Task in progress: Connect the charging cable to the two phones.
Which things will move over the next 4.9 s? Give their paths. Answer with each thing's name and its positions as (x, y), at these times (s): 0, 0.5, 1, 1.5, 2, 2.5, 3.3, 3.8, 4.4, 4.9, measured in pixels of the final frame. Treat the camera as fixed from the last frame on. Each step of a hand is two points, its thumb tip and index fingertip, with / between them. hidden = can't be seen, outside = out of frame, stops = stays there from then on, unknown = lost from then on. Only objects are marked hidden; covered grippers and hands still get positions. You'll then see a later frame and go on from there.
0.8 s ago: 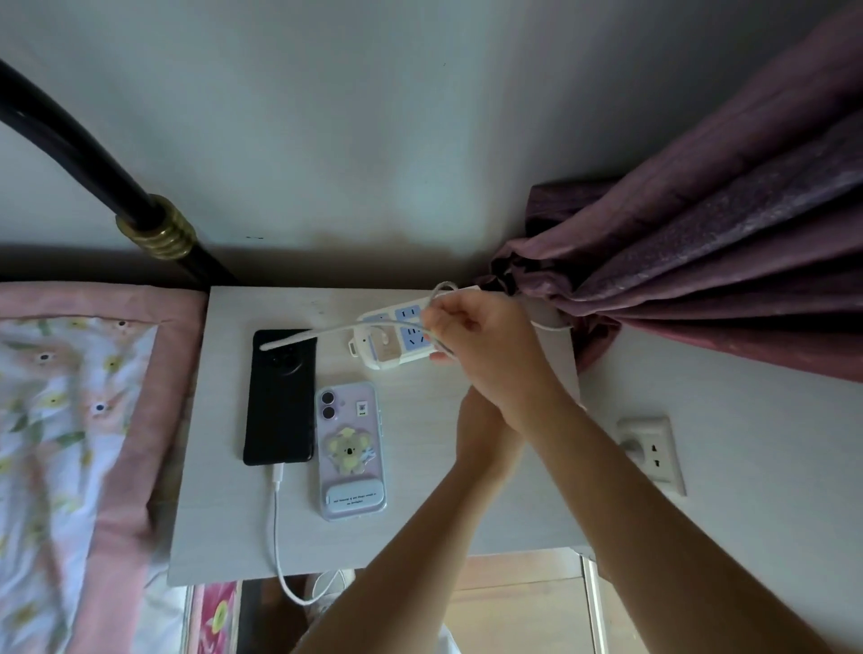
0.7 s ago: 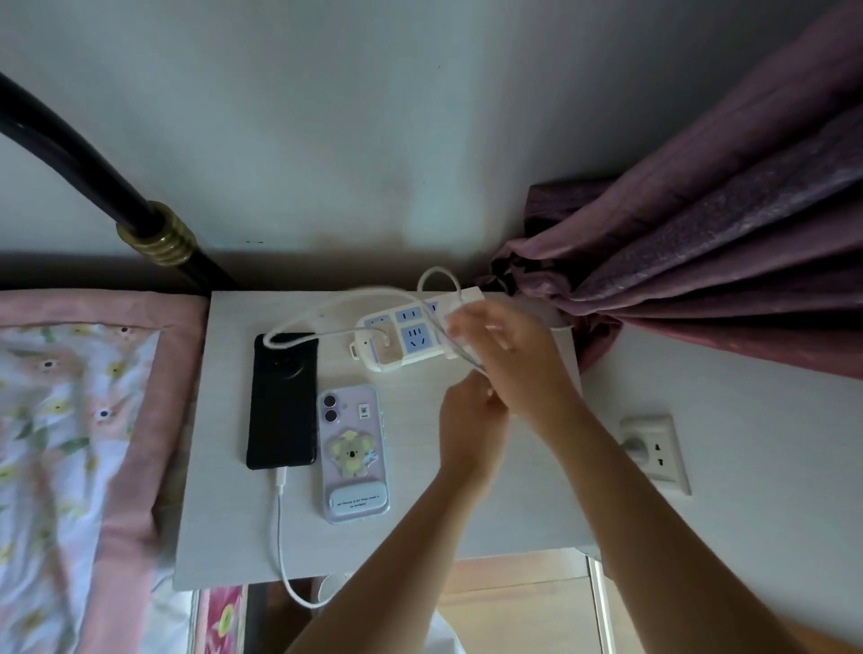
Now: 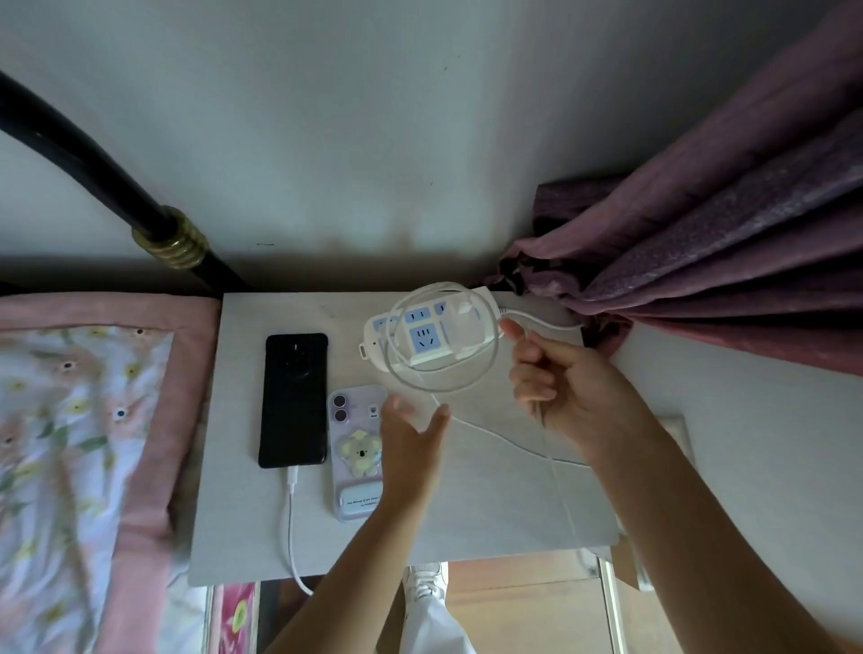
lilac phone with flower grip: (360, 452) (360, 452) (360, 452) (360, 452) (360, 452) (349, 426) (350, 318) (337, 320) stops
white charging cable: (488, 361) (514, 434) (516, 462) (499, 489) (477, 490) (435, 589) (366, 599) (378, 594) (376, 577) (381, 578)
left hand: (447, 397)/(415, 397) (486, 451)/(481, 461) (448, 548)/(463, 558) (384, 442)/(395, 456) (320, 465)/(338, 464) (282, 441)/(305, 448) (289, 413)/(314, 409) (304, 404)/(325, 400) (302, 388)/(322, 402) (302, 398)/(320, 406)
right hand: (517, 334)/(501, 328) (531, 348)/(552, 341) (402, 418)/(392, 432) (382, 466)/(374, 489) (365, 456)/(386, 454) (350, 418)/(341, 405) (402, 274)/(328, 276) (338, 309)/(332, 312) (330, 325)/(331, 316) (325, 329)/(342, 312)

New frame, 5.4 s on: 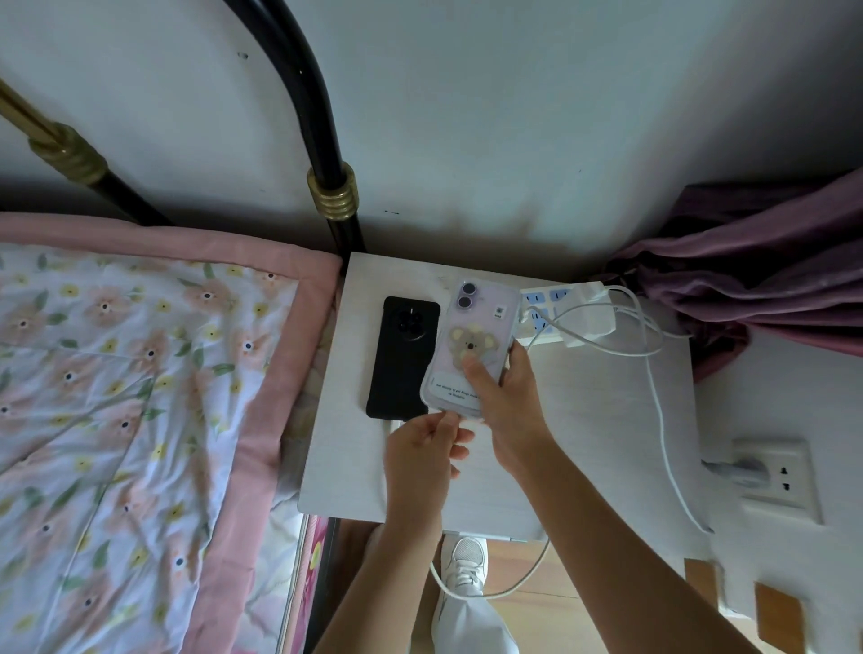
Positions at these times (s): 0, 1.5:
lilac phone with flower grip: (471, 347) (482, 410)
white charging cable: (537, 564) (464, 587)
left hand: (450, 411)/(465, 422) (474, 405)/(466, 373)
right hand: (462, 356)/(478, 336) (495, 404)/(498, 374)

